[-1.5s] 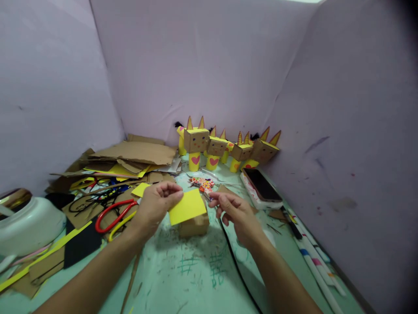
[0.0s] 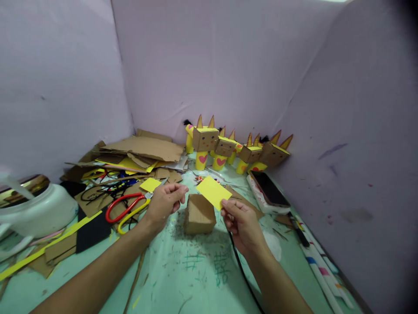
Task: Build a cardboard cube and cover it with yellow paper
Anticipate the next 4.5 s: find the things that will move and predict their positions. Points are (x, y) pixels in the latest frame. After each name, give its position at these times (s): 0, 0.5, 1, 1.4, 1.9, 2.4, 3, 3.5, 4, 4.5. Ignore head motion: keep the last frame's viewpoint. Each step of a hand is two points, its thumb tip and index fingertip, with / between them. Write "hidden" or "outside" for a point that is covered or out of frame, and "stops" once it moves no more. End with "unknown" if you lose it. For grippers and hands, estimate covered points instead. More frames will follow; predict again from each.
brown cardboard cube: (199, 215) (199, 215) (200, 218) (200, 218) (200, 218) (198, 212) (206, 222) stops
larger yellow paper piece: (214, 192) (196, 199) (199, 204) (200, 207) (200, 207) (198, 200) (206, 209) stops
left hand: (191, 187)/(188, 194) (196, 195)/(183, 202) unknown
right hand: (221, 198)/(226, 210) (219, 200)/(217, 212) (200, 223)/(209, 191) (202, 236)/(211, 192) (205, 231)/(212, 191) (197, 231)/(217, 190) (217, 233)/(218, 194) (214, 229)/(221, 214) (215, 220)/(222, 210) (221, 210)/(225, 209)

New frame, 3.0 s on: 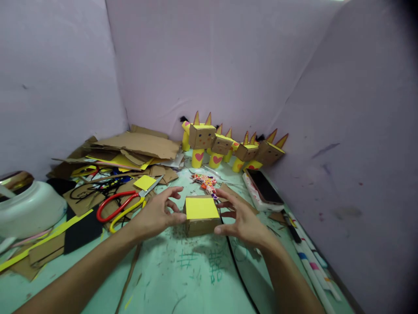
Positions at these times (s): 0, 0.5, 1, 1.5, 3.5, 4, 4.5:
larger yellow paper piece: (201, 208) (201, 209) (202, 209) (203, 209) (187, 194) (197, 212) (196, 214)
left hand: (186, 218)/(182, 193) (190, 208)/(183, 205) (193, 210)/(186, 209) (189, 203)/(182, 206) (179, 192)/(172, 197) (190, 206)/(180, 211) (188, 209)/(180, 211)
right hand: (212, 231)/(214, 192) (209, 228)/(217, 212) (210, 218)/(217, 209) (217, 208)/(220, 207) (198, 230)/(209, 186) (213, 220)/(216, 193) (201, 212)/(213, 215)

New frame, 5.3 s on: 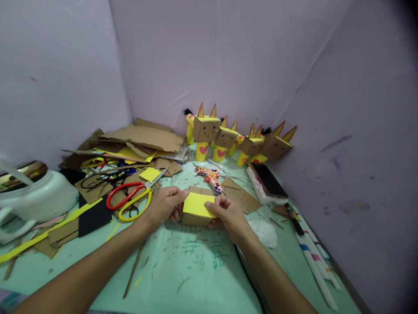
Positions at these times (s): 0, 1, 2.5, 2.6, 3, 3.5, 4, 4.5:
brown cardboard cube: (198, 215) (198, 214) (197, 212) (197, 216) (198, 210) (202, 211) (196, 205) (194, 204)
larger yellow paper piece: (199, 205) (199, 205) (198, 203) (198, 206) (200, 191) (204, 194) hidden hidden
left hand: (195, 194)/(184, 203) (200, 204)/(183, 208) (191, 229)/(207, 196) (190, 231)/(205, 196) (193, 214)/(198, 188) (200, 220)/(201, 189) (192, 206)/(195, 187) (181, 203)/(192, 180)
right hand: (203, 202)/(217, 208) (203, 202)/(214, 208) (206, 204)/(200, 194) (201, 225)/(198, 194) (204, 201)/(203, 187) (205, 204)/(207, 188) (223, 185)/(205, 182) (221, 200)/(204, 191)

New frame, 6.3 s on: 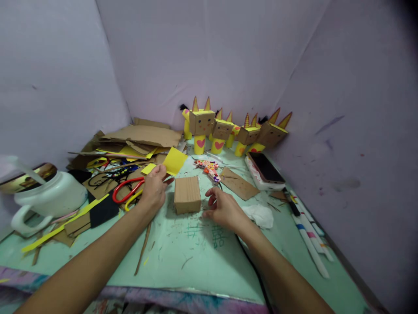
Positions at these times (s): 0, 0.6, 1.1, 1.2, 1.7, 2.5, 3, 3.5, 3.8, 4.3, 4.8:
brown cardboard cube: (187, 194) (187, 194) (196, 201) (195, 202) (193, 200) (197, 195) (205, 188) (205, 186) (207, 185) (196, 203) (196, 208)
larger yellow paper piece: (174, 160) (172, 161) (201, 190) (199, 195) (194, 196) (198, 184) (207, 173) (209, 170) (204, 166) (202, 170) (206, 170)
left hand: (170, 164)/(170, 166) (165, 164)/(168, 168) (185, 196)/(196, 191) (184, 201)/(198, 197) (187, 215)/(196, 200) (193, 201)/(190, 173) (195, 204)/(193, 172) unknown
right hand: (205, 216)/(204, 199) (190, 215)/(204, 171) (192, 213)/(198, 179) (191, 215)/(198, 178) (199, 201)/(205, 189) (196, 203)/(202, 175) (205, 193)/(205, 180) (207, 188)/(206, 178) (208, 188)/(207, 177) (201, 219)/(199, 185) (204, 229)/(198, 196)

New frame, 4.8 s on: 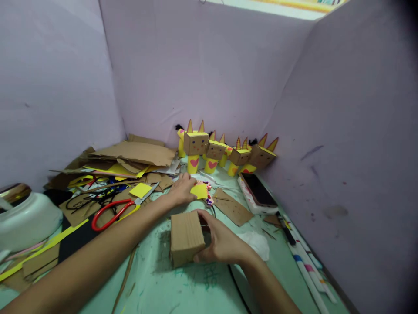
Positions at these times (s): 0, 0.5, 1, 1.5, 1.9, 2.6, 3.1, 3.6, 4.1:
brown cardboard cube: (187, 237) (186, 221) (189, 226) (187, 232) stops
larger yellow paper piece: (199, 191) (187, 183) (191, 221) (187, 220) stops
left hand: (198, 187)/(198, 180) (179, 185)/(185, 186) (178, 225)/(188, 213) (174, 209)/(161, 226) (173, 218)/(167, 225) (173, 218)/(165, 228) (171, 220)/(165, 228) (176, 211)/(167, 211) (180, 210)/(172, 199)
right hand: (194, 266)/(189, 223) (187, 242)/(194, 199) (190, 250)/(198, 199) (199, 221)/(204, 239) (197, 226)/(206, 232) (198, 222)/(207, 228) (199, 221)/(207, 228) (198, 216)/(205, 211) (192, 217)/(201, 192)

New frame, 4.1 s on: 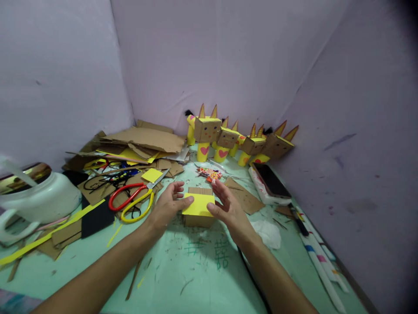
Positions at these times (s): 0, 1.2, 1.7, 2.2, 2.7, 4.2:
left hand: (193, 195)/(184, 184) (201, 201)/(192, 191) (200, 199)/(193, 190) stops
right hand: (206, 202)/(213, 179) (204, 202)/(207, 187) stops

